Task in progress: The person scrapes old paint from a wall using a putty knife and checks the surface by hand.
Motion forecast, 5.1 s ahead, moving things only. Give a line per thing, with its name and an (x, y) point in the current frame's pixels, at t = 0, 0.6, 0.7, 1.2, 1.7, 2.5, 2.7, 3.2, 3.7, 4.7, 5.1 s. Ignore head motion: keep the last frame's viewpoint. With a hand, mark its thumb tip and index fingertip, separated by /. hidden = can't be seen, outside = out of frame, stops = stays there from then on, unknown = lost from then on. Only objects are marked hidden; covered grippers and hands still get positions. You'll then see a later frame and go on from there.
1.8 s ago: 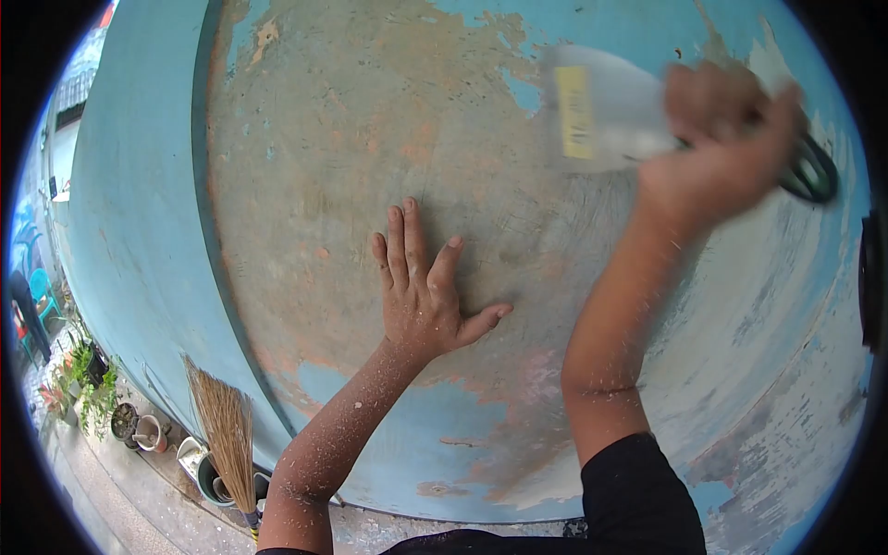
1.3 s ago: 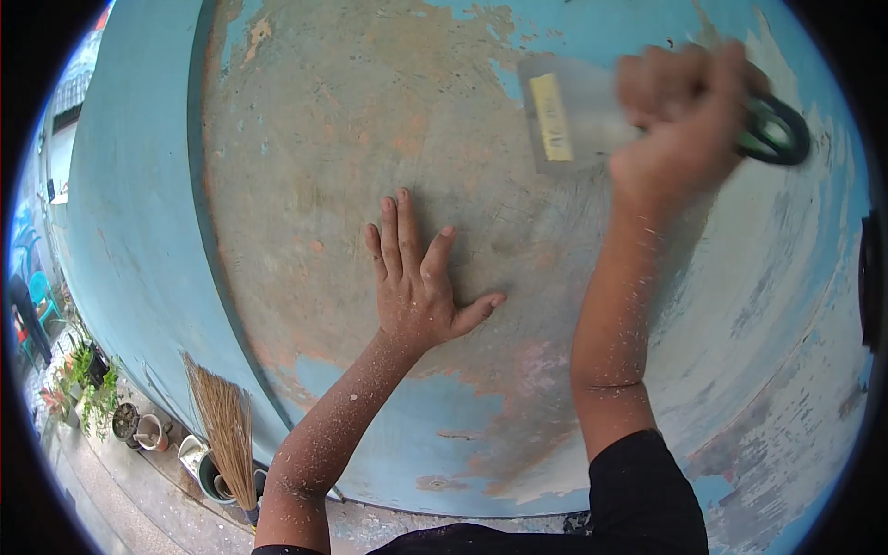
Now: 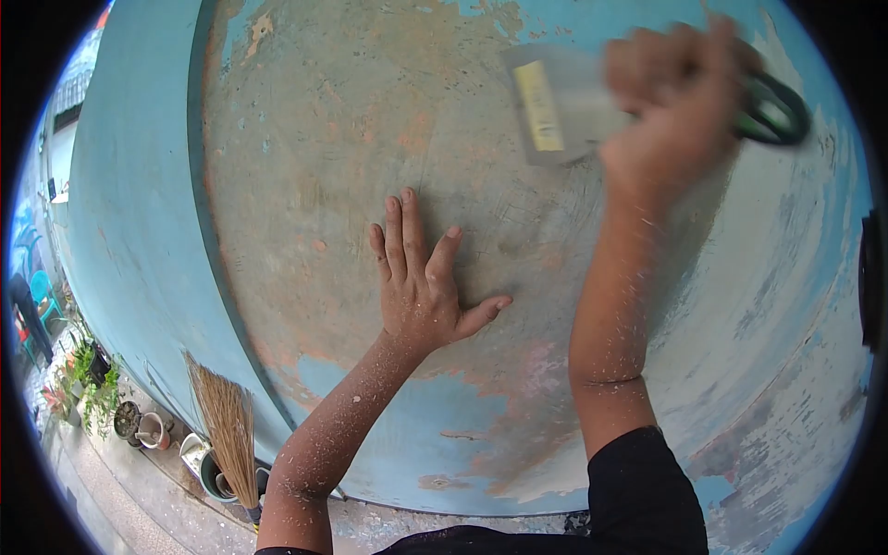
putty knife with green and black handle: (598, 100) (653, 108) (568, 107) (626, 128) (590, 134) (621, 126) (623, 127) (603, 115) (624, 128) (573, 112) (691, 125)
right hand: (713, 24)/(701, 81) (727, 35)/(701, 104) (704, 13)/(674, 82) (747, 60)/(721, 128) (719, 69)/(696, 108) (724, 62)/(695, 114) (746, 60)/(714, 125) (721, 22)/(701, 70) (725, 32)/(717, 79) (696, 1)/(681, 46) (743, 51)/(721, 103)

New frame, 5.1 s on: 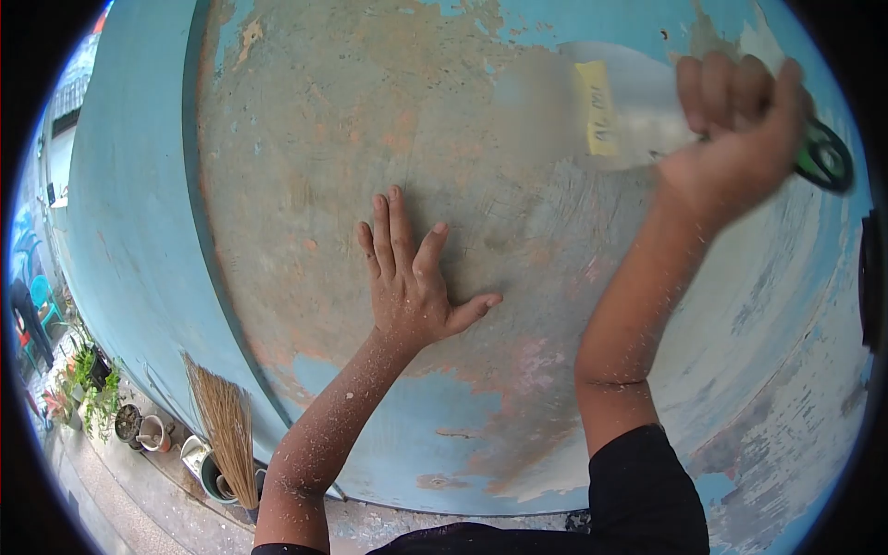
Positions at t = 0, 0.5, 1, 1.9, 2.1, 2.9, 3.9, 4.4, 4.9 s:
putty knife with green and black handle: (669, 111) (618, 99) (579, 84) (475, 478) (507, 486) (267, 97) (382, 94) (328, 66) (458, 115)
right hand: (720, 33)/(699, 87) (672, 2)/(675, 59) outside/(683, 41) (472, 500)/(458, 480) (504, 494)/(482, 478) (644, 408)/(603, 411) (639, 411)/(600, 416) stops

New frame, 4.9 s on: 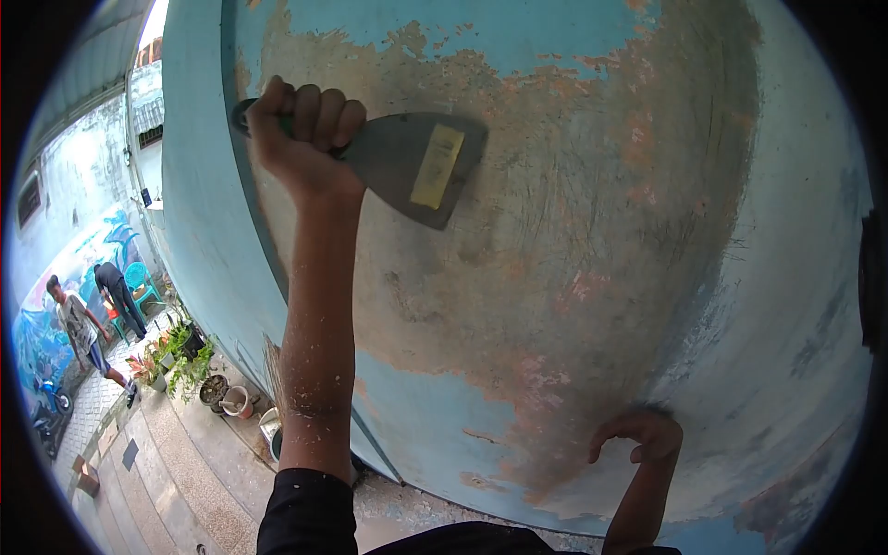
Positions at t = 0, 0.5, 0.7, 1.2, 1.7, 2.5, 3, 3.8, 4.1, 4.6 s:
putty knife with green and black handle: (368, 153) (282, 145) (315, 143) (281, 151) (344, 150) (305, 141) (310, 154) (308, 155) (263, 162) (368, 166)
left hand: (247, 86)/(269, 123) (182, 122)/(205, 149) (210, 100)/(228, 132) (197, 130)/(219, 163) (225, 113)/(245, 147) (195, 132)/(219, 164) (194, 132)/(219, 164) (201, 142)/(226, 175) (181, 148)/(210, 181) (247, 124)/(267, 163)

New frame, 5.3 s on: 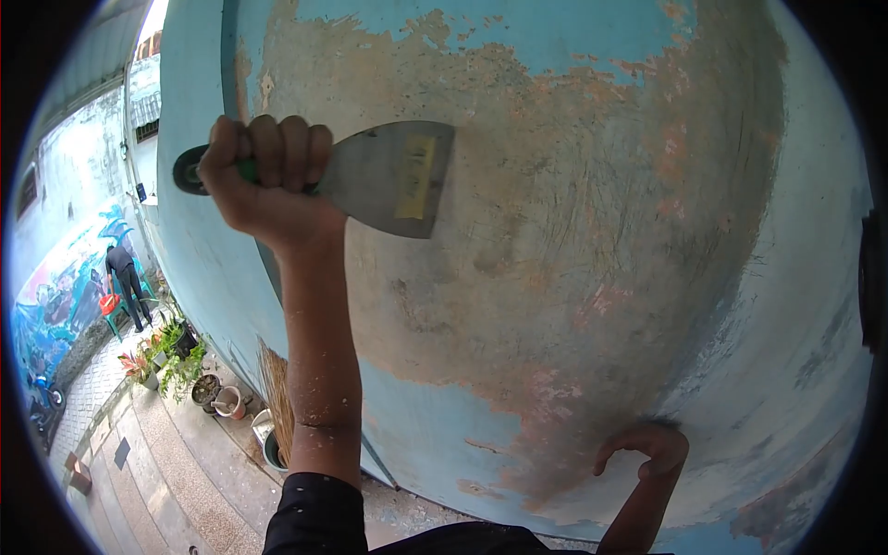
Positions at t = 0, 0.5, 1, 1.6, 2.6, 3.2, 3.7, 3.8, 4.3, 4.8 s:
putty knife with green and black handle: (337, 172) (296, 151) (334, 164) (344, 162) (268, 87) (320, 65) (304, 104) (325, 126) (520, 475) (548, 483)
left hand: (221, 128)/(241, 175) (200, 117)/(231, 159) (215, 112)/(235, 167) (219, 106)/(241, 155) (157, 92)/(182, 110) (194, 48)/(214, 71) (191, 55)/(207, 92) (202, 59)/(223, 106) (541, 483)/(534, 458) (563, 496)/(557, 460)
right hand: (644, 478)/(599, 462) (645, 477)/(602, 460) (645, 480)/(601, 463) (645, 480)/(601, 463) (645, 483)/(601, 463) (641, 483)/(601, 459) (641, 482)/(600, 466) (642, 482)/(601, 466) (641, 487)/(599, 470) (569, 496)/(565, 446)

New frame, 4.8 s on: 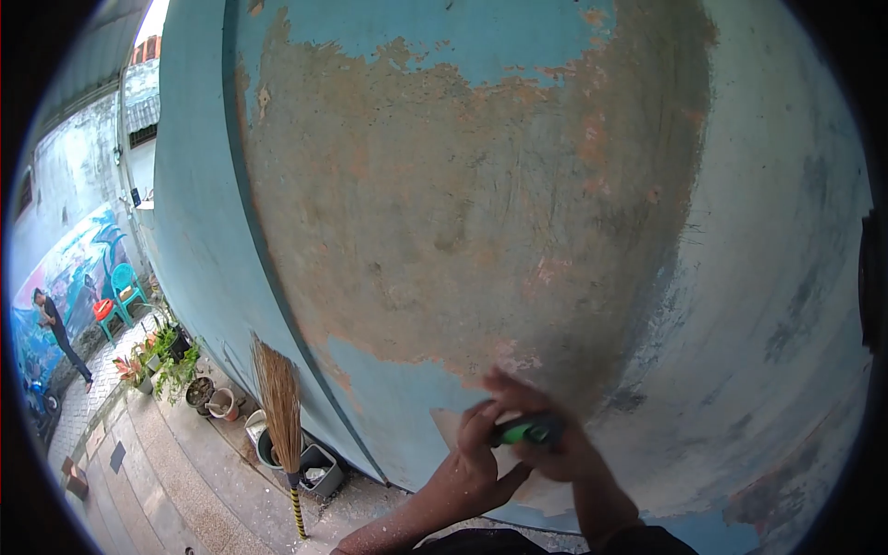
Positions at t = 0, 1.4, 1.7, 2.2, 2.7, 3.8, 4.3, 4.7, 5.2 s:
putty knife with green and black handle: (502, 433) (666, 116) (663, 113) (623, 93) (620, 96) (611, 112) (573, 101) (648, 105) (498, 179)
left hand: (524, 455)/(507, 410) (441, 470)/(439, 458) (428, 470)/(426, 459) (433, 482)/(436, 470) (429, 480)/(434, 468) (422, 484)/(431, 476) (419, 480)/(428, 476) (417, 475)/(426, 470) (413, 472)/(419, 463)
right hand: (519, 442)/(512, 395) (747, 19)/(724, 83) (788, 47)/(761, 109) unknown

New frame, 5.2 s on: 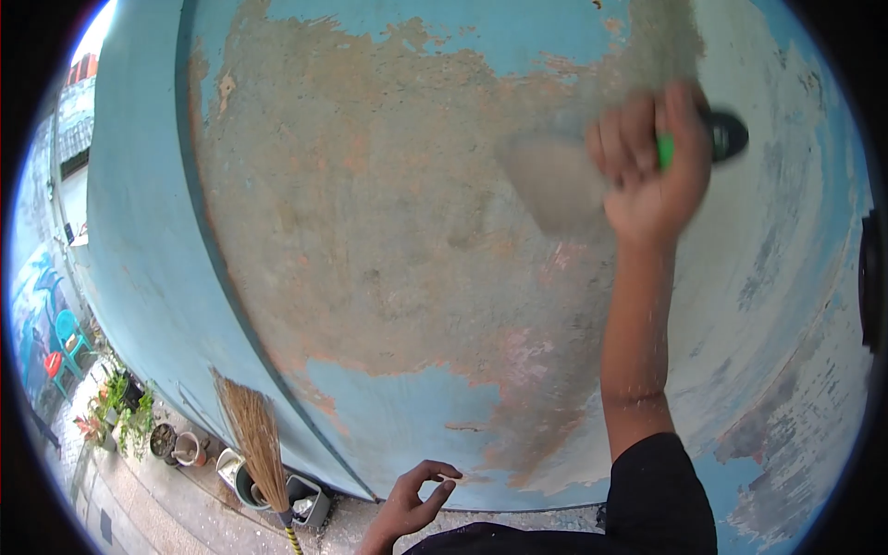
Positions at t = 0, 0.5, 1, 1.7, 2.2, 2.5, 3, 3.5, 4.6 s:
putty knife with green and black handle: (591, 169) (475, 473) (507, 487) (508, 524) (713, 170) (648, 101) (671, 94) (628, 85) (685, 96)
left hand: (451, 484)/(453, 474) (395, 507)/(386, 497) outside outside (432, 547)/(426, 538) (434, 533)/(430, 524) (439, 518)/(436, 508) (443, 516)/(441, 506) (454, 516)/(452, 507)
right hand: (686, 107)/(671, 153) (461, 480)/(469, 478) (489, 507)/(486, 502) (496, 517)/(501, 518) (789, 152)/(771, 182) (721, 42)/(715, 79) (777, 31)/(778, 63) outside/(705, 35) unknown

